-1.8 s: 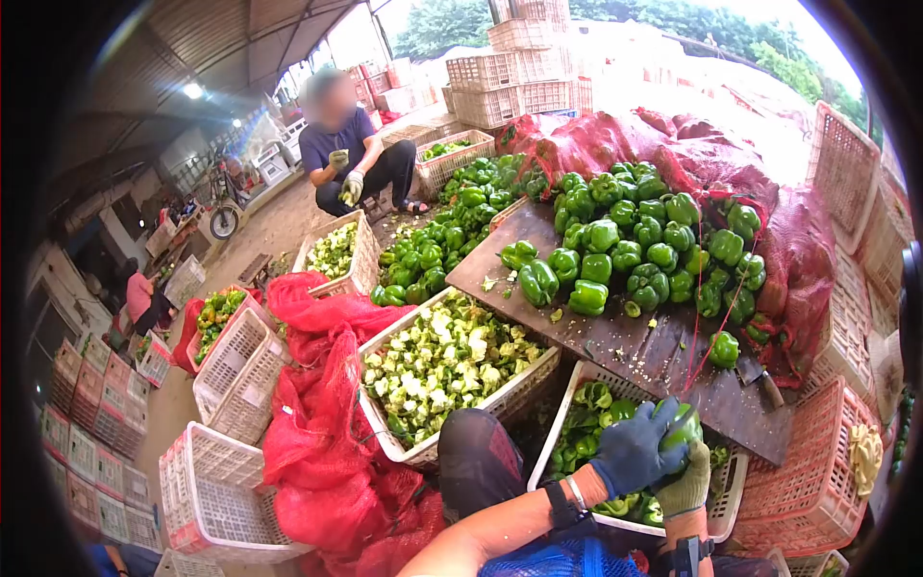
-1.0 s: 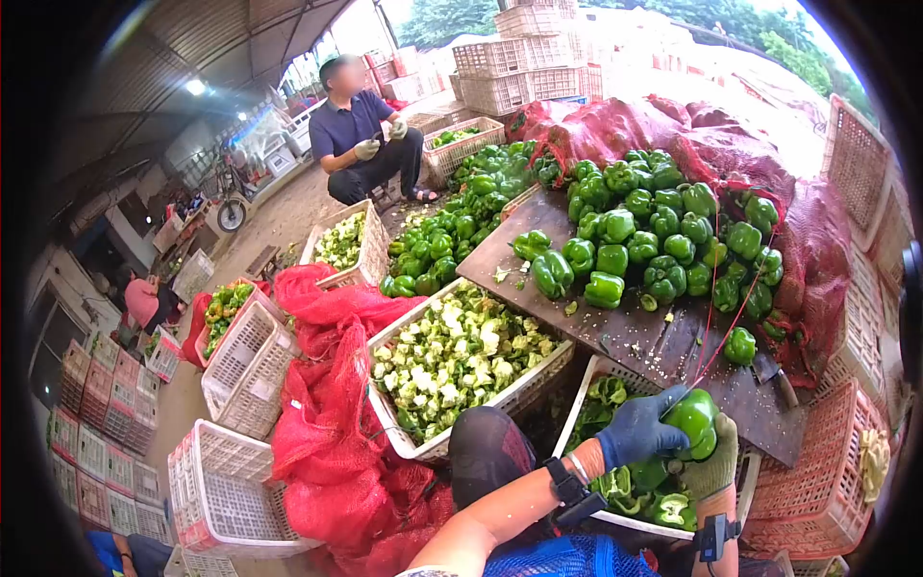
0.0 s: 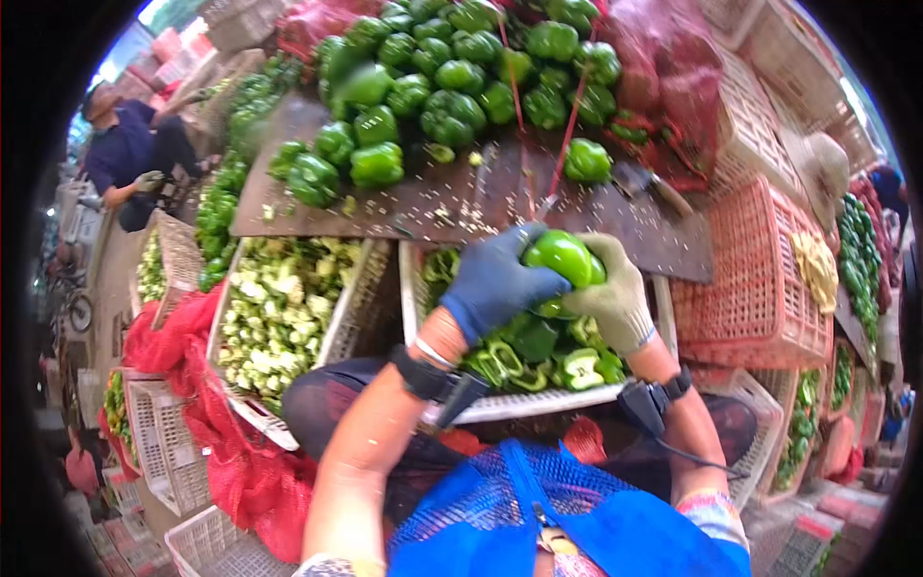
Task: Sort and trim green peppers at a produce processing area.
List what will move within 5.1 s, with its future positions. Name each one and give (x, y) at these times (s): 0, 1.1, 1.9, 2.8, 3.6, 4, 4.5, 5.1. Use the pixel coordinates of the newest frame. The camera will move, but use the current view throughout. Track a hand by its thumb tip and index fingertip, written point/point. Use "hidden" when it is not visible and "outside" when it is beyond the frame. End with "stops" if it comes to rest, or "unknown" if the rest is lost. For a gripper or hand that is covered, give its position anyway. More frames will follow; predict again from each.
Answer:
curved knife with wooden handle: hidden (512, 261) (458, 303) hidden hidden hidden (415, 341) (442, 325)
green bell pepper: (562, 264) (538, 315) (497, 332) (510, 331) (528, 322) (506, 327) (480, 338) (499, 351)
left hand: (554, 279)/(549, 244) (538, 357)/(525, 275) (497, 351)/(483, 312) (520, 372)/(485, 306) (473, 315)/(466, 318) (512, 340)/(498, 330) (467, 349)/(480, 325) (490, 355)/(475, 349)
right hand: (568, 298)/(580, 245) (559, 329)/(535, 280) (539, 342)/(541, 330) (511, 366)/(508, 333) (564, 305)/(517, 292) (503, 353)/(510, 313) (499, 375)/(501, 321) (500, 374)/(493, 344)

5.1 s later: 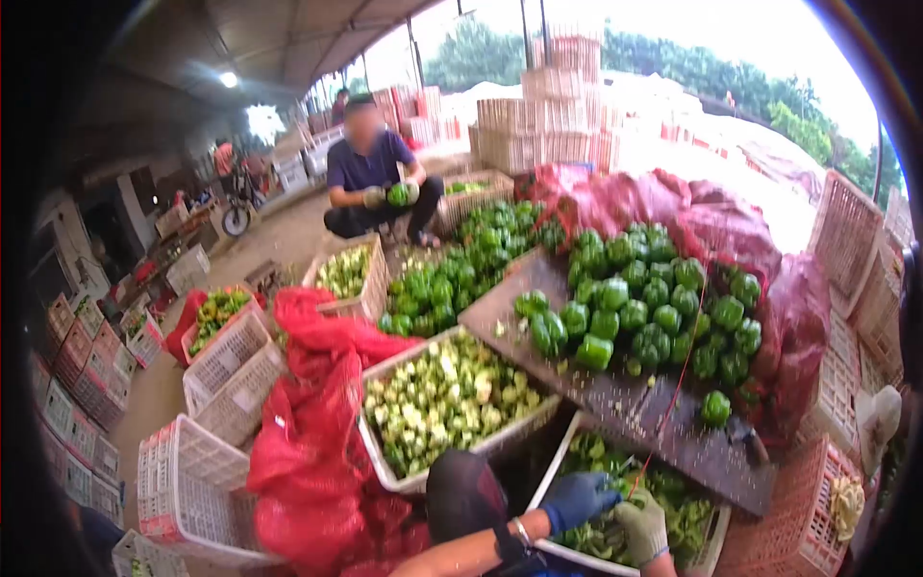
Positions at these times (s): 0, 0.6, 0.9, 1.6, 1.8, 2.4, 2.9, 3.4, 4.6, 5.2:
curved knife with wooden handle: (604, 465) (613, 467) (607, 467) (595, 478) (562, 451) (563, 463) (446, 398) (572, 449) (655, 455) (622, 481)
green bell pepper: (623, 498) (651, 494) (632, 486) (625, 501) (595, 454) (599, 475) hidden hidden hidden hidden
green bell pepper: (715, 408) (715, 408) (715, 408) (715, 408) (715, 408) (715, 408) (715, 408) (705, 419) (654, 494) (640, 529)
left hand: (618, 497)/(606, 492) (621, 487)/(620, 457) (627, 497)/(629, 473) (614, 492)/(619, 467) (584, 449)/(587, 435) (586, 467)/(590, 458) (464, 382)/(459, 364) (594, 443)/(590, 442) (634, 517)/(648, 462) (613, 504)/(631, 483)
right hand: (619, 510)/(619, 493) (661, 499)/(653, 482) (641, 505)/(645, 474) (652, 487)/(640, 482) (654, 487)/(647, 481) (594, 483)/(598, 470) (699, 448)/(716, 433) (695, 428)/(717, 406) (634, 521)/(674, 467) (649, 554)/(649, 503)

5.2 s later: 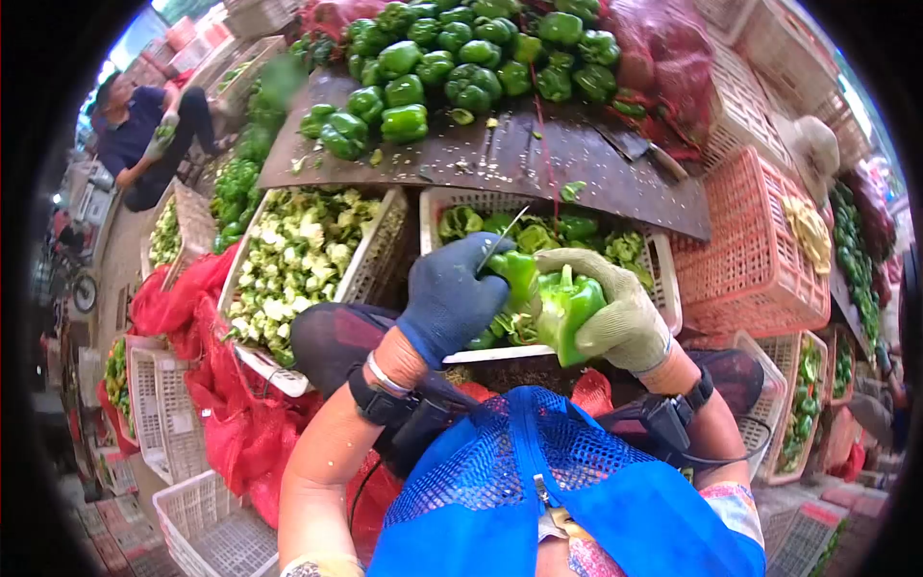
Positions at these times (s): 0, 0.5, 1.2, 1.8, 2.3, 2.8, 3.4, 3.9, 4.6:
curved knife with wooden handle: (495, 247) (470, 229) (442, 210) (228, 234) (360, 203) (364, 201) (486, 255) (479, 208) (512, 253)
green bell pepper: (555, 300) (552, 290) (497, 254) hidden hidden hidden hidden hidden hidden
blocky green bell pepper: (404, 124) (404, 124) (404, 124) (404, 124) (399, 123) (445, 171) (533, 221) (518, 238) (550, 297)
left hand: (498, 282)/(509, 245) (546, 299)/(557, 255) (461, 204)/(465, 213) (245, 216)/(243, 203) (363, 238)/(357, 216) (393, 209)/(380, 184) (502, 291)/(507, 279) (517, 270)/(488, 205) (532, 314)/(539, 280)
right hand: (583, 338)/(545, 261) (572, 274)/(529, 255) (518, 245)/(507, 218) (468, 171)/(470, 128) (408, 133)/(406, 109) (453, 167)/(447, 157) (526, 246)/(558, 162) (529, 268)/(534, 189) (581, 294)/(536, 258)

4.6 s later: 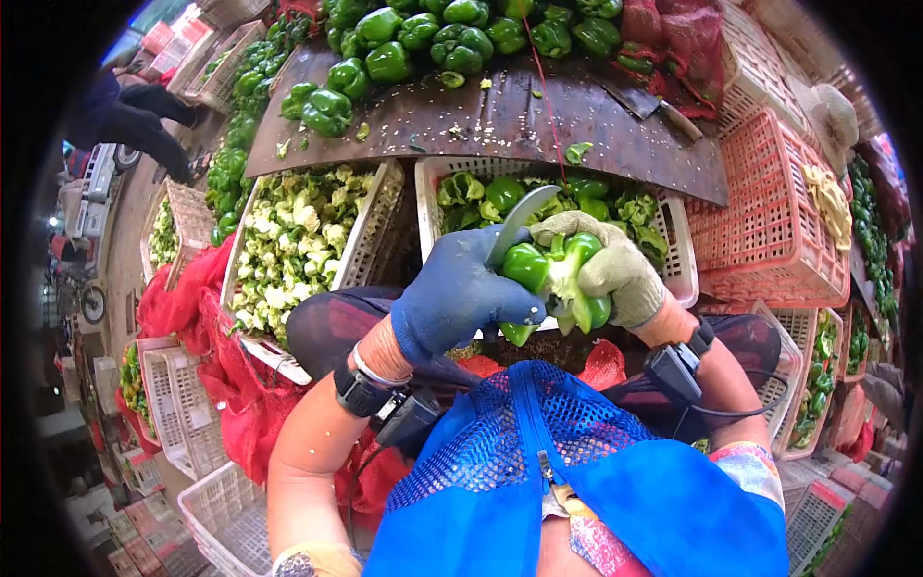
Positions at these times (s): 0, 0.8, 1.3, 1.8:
curved knife with wooden handle: (509, 235) (518, 239) (523, 241) (327, 185)
blocky green bell pepper: (555, 281) (589, 244) (526, 272) (543, 193)
left hand: (534, 305)/(542, 264) (564, 251)/(558, 191) (523, 254)/(516, 233) (331, 194)/(313, 171)
right hand: (590, 280)/(539, 237) (623, 227)/(580, 206) (528, 246)/(501, 227) (530, 216)/(531, 166)

